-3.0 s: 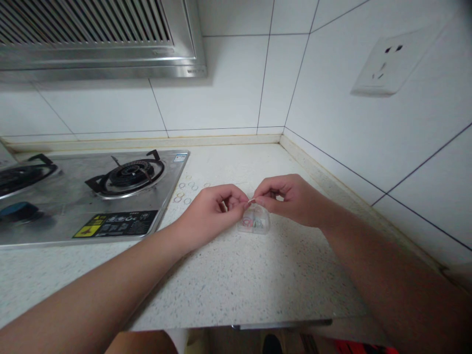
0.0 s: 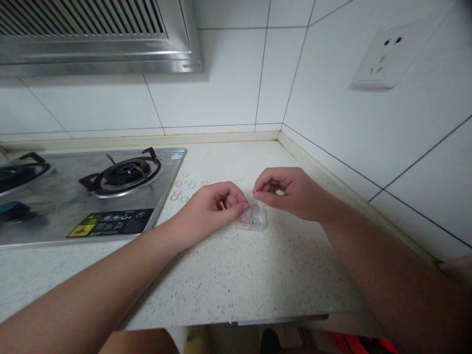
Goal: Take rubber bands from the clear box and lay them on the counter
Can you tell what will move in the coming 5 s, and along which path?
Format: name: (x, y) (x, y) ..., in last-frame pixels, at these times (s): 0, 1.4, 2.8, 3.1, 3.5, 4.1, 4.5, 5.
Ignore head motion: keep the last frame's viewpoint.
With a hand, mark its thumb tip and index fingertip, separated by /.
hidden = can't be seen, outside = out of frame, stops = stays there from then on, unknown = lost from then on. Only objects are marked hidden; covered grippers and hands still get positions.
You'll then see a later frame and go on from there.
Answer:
pale rubber band: (249, 206) (185, 174) hidden hidden hidden hidden hidden hidden
light green rubber band: hidden hidden hidden hidden hidden hidden (202, 175) (242, 187)
left hand: (250, 206)/(245, 208) (184, 174)/(182, 176) (184, 184)/(184, 186) (183, 182)/(182, 184) (185, 181)/(187, 179) (186, 180)/(184, 183) (201, 173)/(200, 177) (240, 184)/(238, 194)
right hand: (253, 196)/(256, 195) (262, 197)/(263, 200) (262, 199)/(263, 202) (261, 199)/(263, 202) (262, 200)/(264, 203) (262, 199)/(264, 203) (262, 199)/(262, 201) (248, 200)/(245, 196)

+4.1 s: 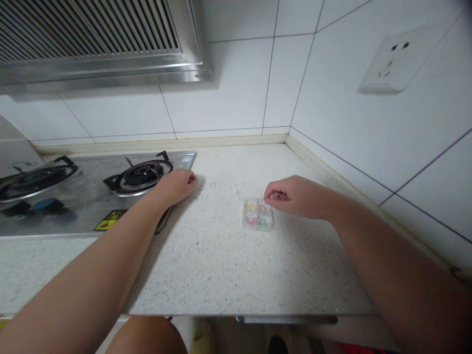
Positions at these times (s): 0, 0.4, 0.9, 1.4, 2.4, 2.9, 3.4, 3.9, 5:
light green rubber band: hidden (211, 177) (249, 188) (251, 193) (250, 192) (274, 167) (275, 170) (258, 191) (258, 193)
left hand: (196, 181)/(194, 184) (211, 176)/(209, 179) (247, 186)/(246, 196) (254, 193)/(248, 203) (258, 201)/(254, 206) (247, 191)/(247, 198) (244, 188)/(245, 197) (251, 196)/(251, 200) (250, 193)/(249, 200)
right hand: (269, 201)/(271, 205) (268, 201)/(269, 203) (255, 201)/(252, 197) (252, 195)/(253, 196) (247, 190)/(254, 189) (273, 169)/(279, 171) (274, 171)/(280, 173) (256, 191)/(262, 193) (257, 195)/(262, 195)

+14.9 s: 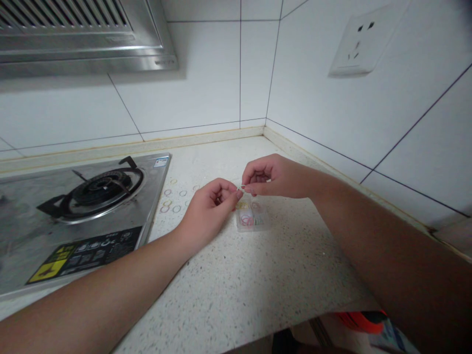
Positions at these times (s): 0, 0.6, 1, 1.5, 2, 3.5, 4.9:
light green rubber band: (241, 189) (242, 190) (242, 189) (243, 189) (244, 193) (242, 189) (257, 218)
left hand: (243, 192)/(238, 196) (244, 193)/(241, 197) (243, 193)/(241, 196) (241, 192)/(241, 195) (245, 193)/(240, 199) (241, 192)/(240, 196) (235, 186)/(242, 199)
right hand: (244, 193)/(246, 191) (244, 192)/(246, 191) (246, 190)/(246, 192) (245, 192)/(247, 192) (244, 195)/(249, 192) (246, 192)/(246, 193) (262, 220)/(267, 224)

